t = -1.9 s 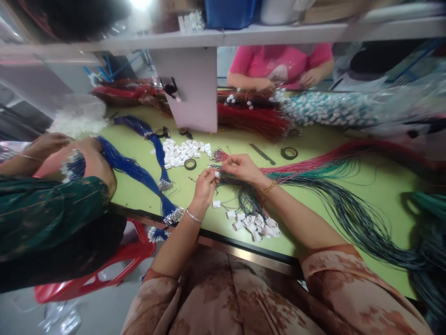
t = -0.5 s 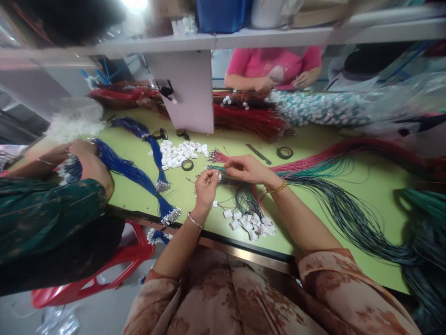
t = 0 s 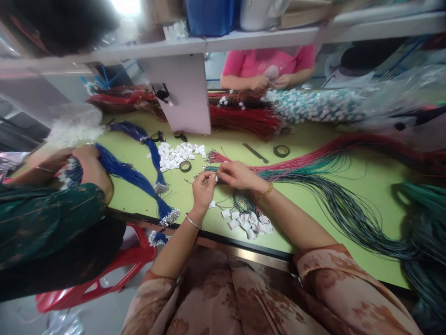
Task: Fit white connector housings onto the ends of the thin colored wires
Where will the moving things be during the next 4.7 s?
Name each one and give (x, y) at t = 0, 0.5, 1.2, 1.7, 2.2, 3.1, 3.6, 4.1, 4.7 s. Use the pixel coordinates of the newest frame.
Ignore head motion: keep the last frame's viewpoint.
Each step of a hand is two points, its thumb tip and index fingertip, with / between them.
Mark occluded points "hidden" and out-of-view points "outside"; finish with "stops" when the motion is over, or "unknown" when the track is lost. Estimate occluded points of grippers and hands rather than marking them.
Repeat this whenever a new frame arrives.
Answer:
white connector housing: hidden hidden (195, 148) (191, 160) (205, 163) (211, 171) (207, 173) (207, 170) (208, 169)
left hand: (216, 176)/(217, 176) (236, 186)/(240, 181) (199, 150)/(199, 144) (190, 156)/(187, 157) (205, 161)/(204, 161) (212, 169)/(210, 167) (208, 171)/(208, 169) (207, 167)/(206, 167) (207, 166)/(207, 166)
right hand: (220, 173)/(223, 177) (222, 180)/(222, 180) (222, 178)/(223, 179) (201, 168)/(205, 169) (213, 162)/(218, 167) (215, 167)/(219, 173) (221, 169)/(221, 168) (216, 163)/(216, 166) (217, 171)/(219, 172)

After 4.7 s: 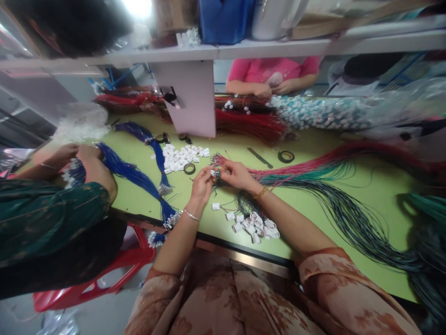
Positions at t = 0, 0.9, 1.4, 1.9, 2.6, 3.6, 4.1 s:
white connector housing: (213, 172) (218, 173) (219, 175) (218, 174) (220, 176) (270, 219) hidden
left hand: (213, 169)/(212, 169) (220, 173)/(219, 172) (220, 173)/(220, 172) (218, 172)/(218, 171) (221, 173)/(221, 172) (276, 236)/(279, 232) (234, 168)/(235, 166)
right hand: (222, 174)/(224, 176) (227, 156)/(227, 161) (228, 149)/(228, 150) (226, 175)/(227, 175) (226, 178)/(227, 179) (226, 178)/(228, 181) (223, 184)/(222, 183)

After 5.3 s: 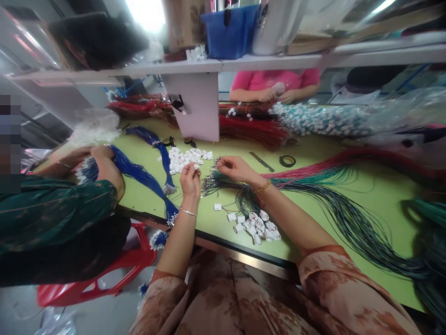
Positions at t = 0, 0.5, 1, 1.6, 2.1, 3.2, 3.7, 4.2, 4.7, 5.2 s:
white connector housing: (196, 167) (210, 172) (212, 172) (218, 175) (214, 178) (214, 174) (219, 177) (220, 176) (218, 176) (216, 174)
left hand: (194, 164)/(193, 165) (209, 169)/(207, 168) (211, 169)/(211, 169) (219, 173)/(217, 173) (215, 175)/(214, 175) (215, 171)/(215, 171) (220, 173)/(220, 172) (221, 174)/(221, 173) (220, 173)/(220, 172) (216, 172)/(216, 171)
right hand: (220, 170)/(221, 170) (224, 166)/(227, 172) (220, 177)/(220, 181) (219, 178)/(220, 182) (229, 173)/(229, 175) (223, 176)/(225, 179) (221, 178)/(225, 184) (234, 161)/(234, 165) (236, 158)/(236, 161) (221, 168)/(221, 169)

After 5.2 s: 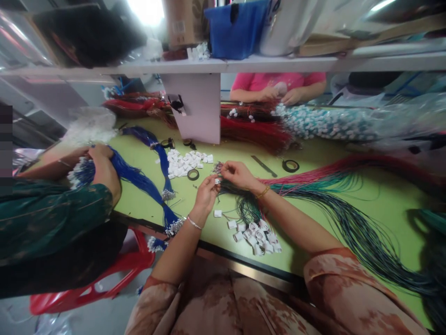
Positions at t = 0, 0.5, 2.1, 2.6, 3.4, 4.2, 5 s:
white connector housing: hidden hidden hidden (192, 154) (212, 174) (214, 176) (212, 179)
left hand: (217, 178)/(217, 177) (218, 178)/(218, 178) (202, 170)/(205, 168) (190, 153)/(192, 150) (210, 170)/(213, 167) (215, 172)/(217, 170) (214, 175)/(216, 174)
right hand: (222, 174)/(223, 175) (227, 185)/(227, 185) (229, 187)/(228, 188) (214, 174)/(216, 175) (218, 174)/(225, 180) (220, 178)/(226, 182) (223, 174)/(224, 180)

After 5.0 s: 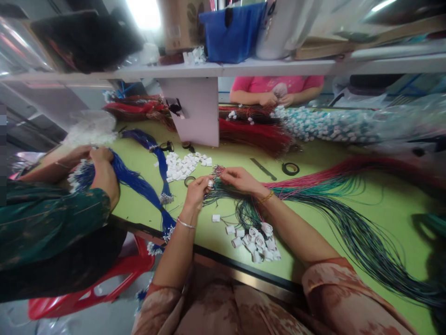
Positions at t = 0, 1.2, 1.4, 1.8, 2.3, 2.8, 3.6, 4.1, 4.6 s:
thin red wire: hidden hidden hidden hidden hidden hidden (256, 198) (254, 205) (254, 208)
right hand: (221, 178)/(222, 184) (221, 181)/(224, 184) (222, 181)/(225, 184) (220, 183)/(223, 186) (219, 185)/(221, 187) (219, 186)/(224, 189) (230, 163)/(231, 166) (221, 179)/(228, 183) (220, 179)/(227, 186)

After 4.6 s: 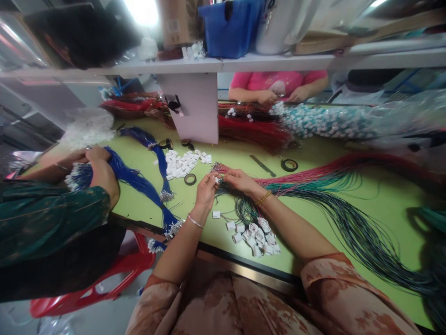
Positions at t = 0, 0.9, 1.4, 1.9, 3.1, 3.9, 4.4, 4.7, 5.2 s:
white connector housing: (217, 180) (274, 226) hidden hidden hidden hidden hidden hidden hidden
left hand: (218, 175)/(218, 174) (273, 245)/(279, 241) (209, 162)/(212, 164) unknown
right hand: (220, 176)/(227, 183) (225, 189)/(224, 188) (226, 186)/(225, 188) (224, 186)/(224, 187) (220, 178)/(224, 182) (223, 176)/(224, 181) (228, 170)/(230, 173) (217, 176)/(218, 178) (220, 182)/(222, 184)

